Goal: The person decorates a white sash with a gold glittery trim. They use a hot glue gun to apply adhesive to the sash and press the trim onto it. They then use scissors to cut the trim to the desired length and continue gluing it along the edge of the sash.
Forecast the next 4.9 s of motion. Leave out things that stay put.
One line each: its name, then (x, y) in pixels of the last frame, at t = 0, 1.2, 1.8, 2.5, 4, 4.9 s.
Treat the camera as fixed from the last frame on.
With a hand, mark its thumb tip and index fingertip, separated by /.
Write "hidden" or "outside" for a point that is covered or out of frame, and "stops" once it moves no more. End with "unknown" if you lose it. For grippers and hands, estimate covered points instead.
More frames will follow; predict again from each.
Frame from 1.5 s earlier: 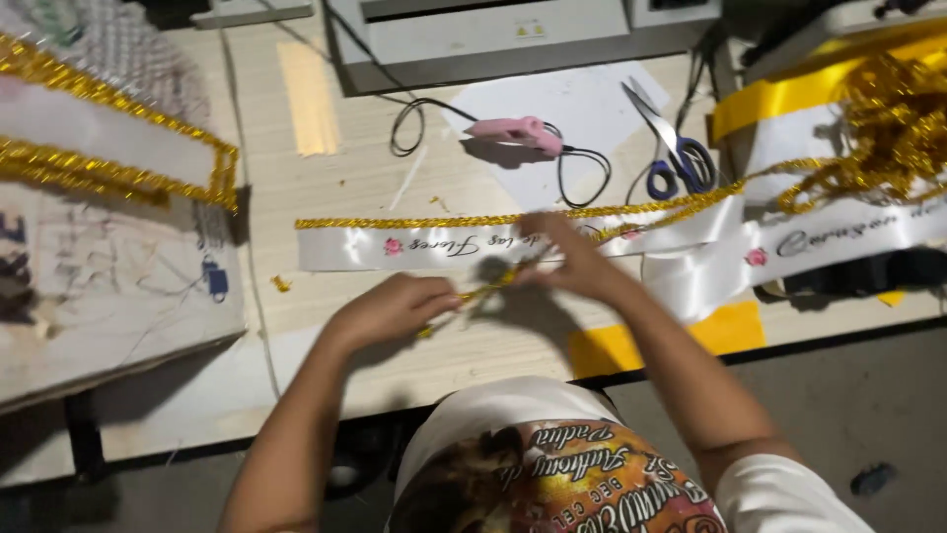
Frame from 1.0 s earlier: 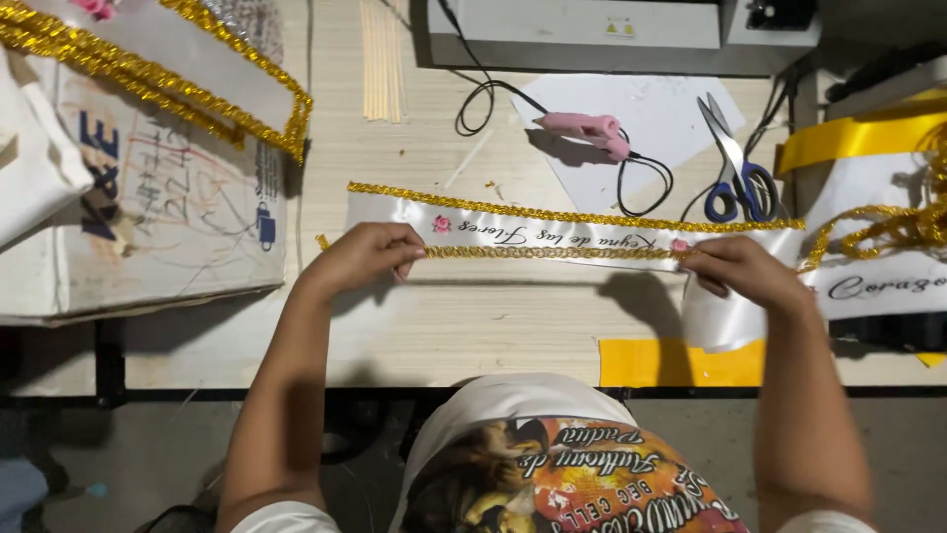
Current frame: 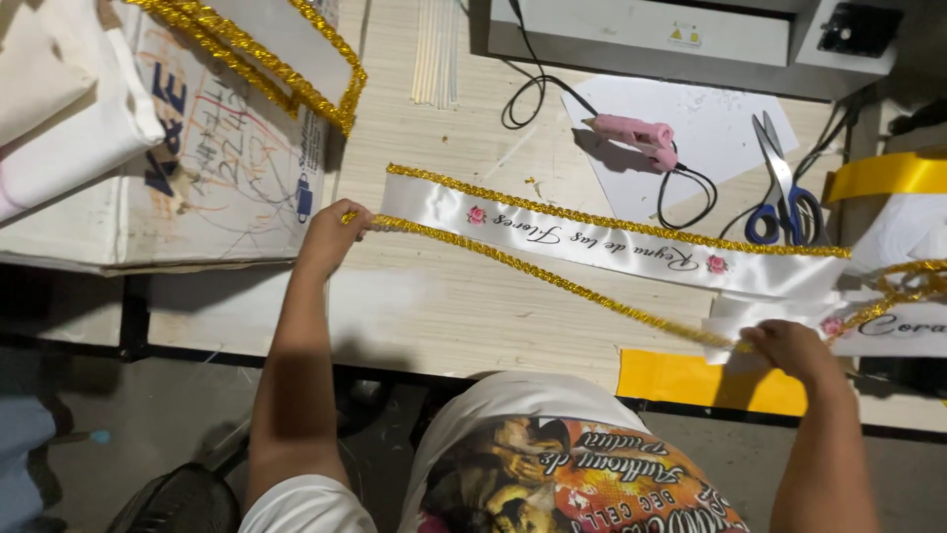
gold glittery trim: (562, 283) (575, 290) (550, 281) (582, 298) stops
pink hot glue gun: (636, 135) (657, 127) (522, 142) (432, 186) (610, 145) (591, 149)
left hand: (369, 217)/(366, 220) (447, 260)/(444, 255) (390, 255)/(390, 254) (385, 199)/(367, 190) (477, 90)/(462, 92) (509, 89)/(484, 110)
right hand: (748, 332)/(754, 339) (662, 147)/(674, 133) (522, 170)/(515, 154) (416, 202)/(428, 193) (610, 159)/(618, 137) (602, 153)/(616, 131)

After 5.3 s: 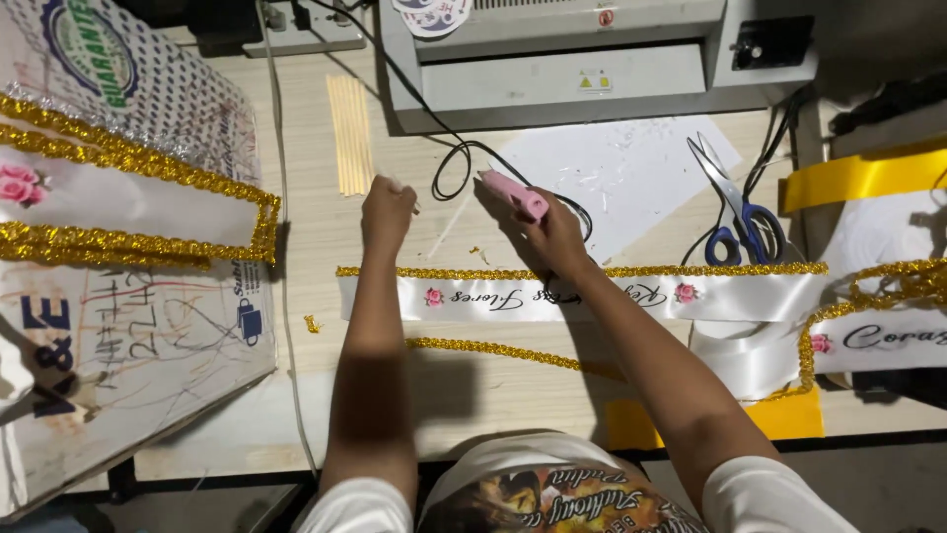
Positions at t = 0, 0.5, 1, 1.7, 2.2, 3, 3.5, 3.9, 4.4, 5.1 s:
pink hot glue gun: (515, 195) (516, 204) (514, 215) (521, 220) (505, 218) (515, 212) (396, 266) (365, 291) (345, 299) (333, 298)
translucent glue stick: (400, 190) (473, 205) (498, 216) (557, 244) (507, 203) (510, 267) (455, 212) (406, 238) (377, 244) (351, 239)
left hand: (411, 187)/(402, 191) (508, 205)/(505, 204) (509, 215)/(499, 216) (517, 223)/(518, 206) (496, 214)/(502, 204) (490, 244)/(489, 218) (333, 303)/(312, 294) (331, 294)/(319, 289) (348, 284)/(322, 272) (341, 281)/(322, 271)
right hand: (517, 219)/(528, 191) (517, 219)/(521, 194) (515, 224)/(527, 214) (513, 222)/(515, 229) (499, 224)/(513, 210) (504, 224)/(514, 215) (417, 279)/(418, 274) (382, 301)/(387, 293) (364, 310)/(369, 294) (354, 307)/(361, 299)

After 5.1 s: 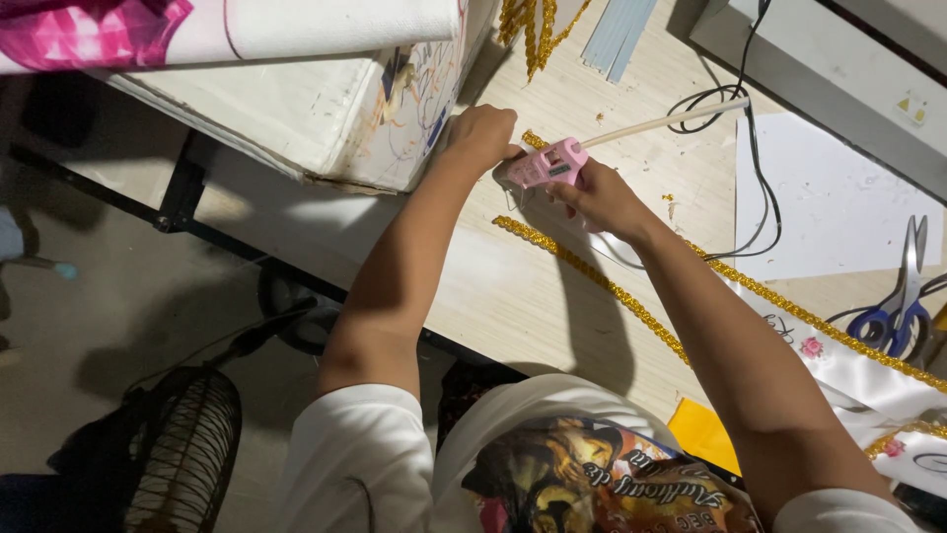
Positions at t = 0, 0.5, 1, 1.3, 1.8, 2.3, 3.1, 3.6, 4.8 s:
gold glittery trim: (613, 289) (613, 289) (613, 289) (613, 289) (613, 289) (613, 289) (613, 289) (622, 299) (524, 214)
pink hot glue gun: (549, 166) (553, 166) (566, 169) (573, 176) (584, 180) (588, 184) (904, 227) (898, 212) (898, 212)
translucent glue stick: (663, 121) (667, 120) (677, 121) (686, 128) (700, 133) (697, 136) outside (944, 266) (944, 266)
left hand: (516, 155)/(501, 133) (517, 155)/(500, 132) (523, 159)/(501, 130) (524, 159)/(501, 132) (523, 155)/(502, 132) (520, 156)/(499, 132) (502, 139)/(495, 137) (499, 206)/(496, 199) (496, 180)/(486, 174)
right hand: (553, 188)/(553, 184) (558, 188)/(560, 186) (569, 192)/(575, 198) (576, 197)/(581, 200) (587, 201)/(593, 208) (589, 206)/(594, 212) (851, 243)/(863, 234) (745, 323)/(773, 307) (556, 220)/(562, 217)

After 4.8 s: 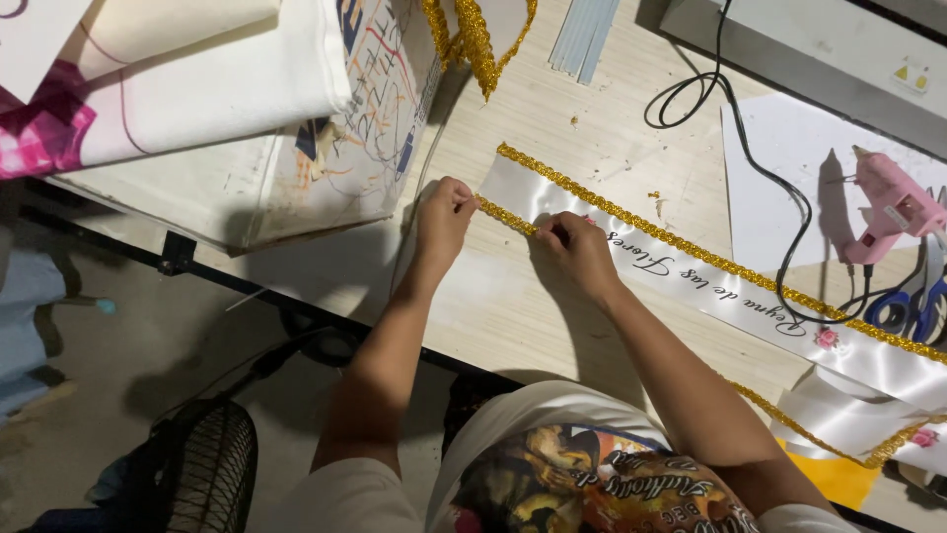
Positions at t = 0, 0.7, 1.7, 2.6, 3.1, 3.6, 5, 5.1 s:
gold glittery trim: (521, 225) (521, 220) (522, 220) (527, 222) (562, 248) (602, 280) (618, 286) (619, 286)
left hand: (479, 200)/(469, 196) (478, 197)/(473, 194) (499, 231)/(496, 204) (463, 201)/(459, 174) (516, 228)/(527, 201) (566, 265)/(566, 258) (485, 223)/(487, 211) (486, 227)/(490, 213)
right hand: (540, 235)/(547, 231) (542, 230)/(551, 226) (539, 227)/(550, 224) (557, 221)/(561, 211) (548, 212)/(543, 204) (619, 187)/(609, 207) (538, 245)/(533, 235) (540, 247)/(537, 237)

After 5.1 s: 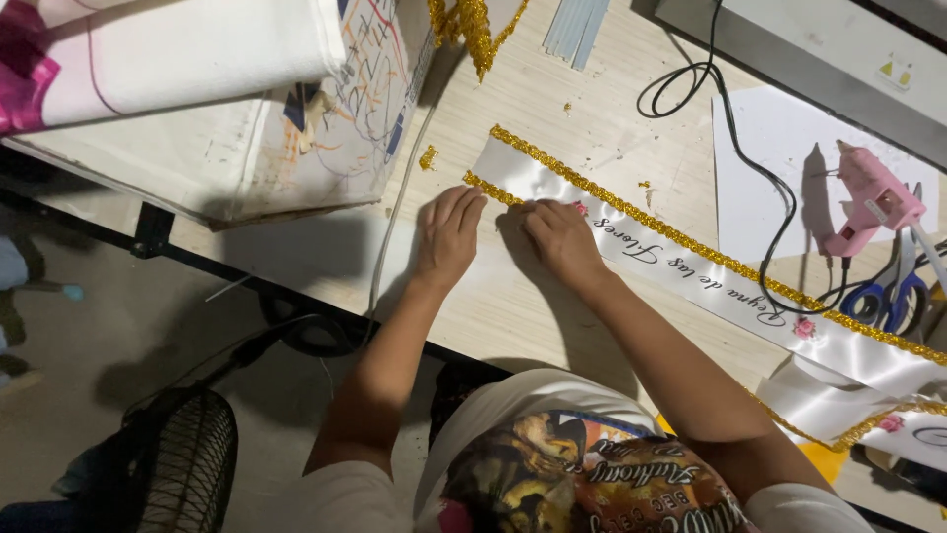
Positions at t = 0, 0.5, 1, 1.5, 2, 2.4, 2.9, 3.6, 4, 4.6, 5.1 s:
gold glittery trim: (610, 274) (486, 190) (502, 200) (560, 244) (571, 258) (619, 306) (607, 308) (603, 344) (567, 306) (539, 313) (634, 321)
left hand: (479, 213)/(483, 199) (471, 209)/(478, 191) (479, 199)/(475, 179) (460, 176)/(456, 168) (498, 209)/(497, 202) (562, 261)/(570, 248) (514, 229)/(516, 216) (513, 265)/(509, 254) (424, 209)/(420, 204) (517, 252)/(511, 234) (507, 240)/(510, 230)
right hand: (532, 234)/(529, 224) (509, 221)/(500, 206) (528, 231)/(523, 222) (581, 229)/(591, 225) (574, 229)/(567, 237) (660, 267)/(657, 264) (623, 324)/(625, 311) (484, 330)/(492, 312) (641, 349)/(646, 327) (518, 328)/(517, 340) (742, 304)/(756, 292)

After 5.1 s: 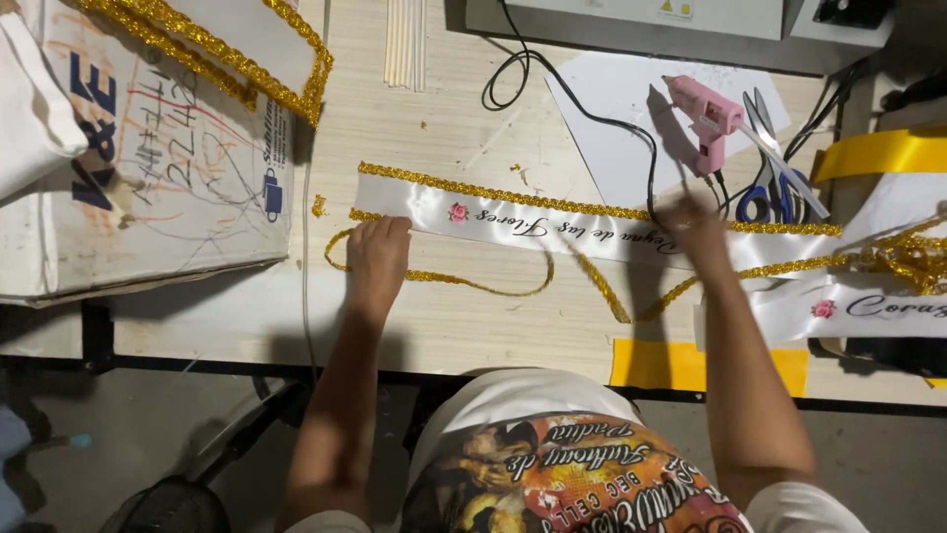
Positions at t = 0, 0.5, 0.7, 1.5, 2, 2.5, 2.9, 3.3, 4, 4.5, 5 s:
gold glittery trim: (550, 269) (558, 252) (553, 263) (521, 279) (525, 284) (529, 279) (530, 278) stops
pink hot glue gun: (706, 114) (711, 91) (698, 75) (469, 176) (440, 187) (409, 189) (408, 188) (409, 188) (433, 192) (446, 197) (464, 200)
translucent glue stick: (784, 170) (802, 130) (758, 129) (557, 125) (514, 129) (468, 117) (459, 117) (461, 116) (485, 121) (500, 125) (521, 131)
left hand: (409, 235)/(407, 225) (511, 286)/(508, 266) (509, 301)/(519, 292) (398, 216)/(402, 205) (385, 211)/(395, 208) stops
right hand: (660, 222)/(672, 207) (708, 124)/(723, 123) (699, 106)/(719, 98) (507, 183)/(509, 174) (474, 195)/(479, 183) (448, 193)/(453, 181) (446, 197)/(448, 180) (446, 197)/(451, 179) (468, 200)/(475, 187) (481, 203)/(486, 189) (497, 207)/(503, 196)

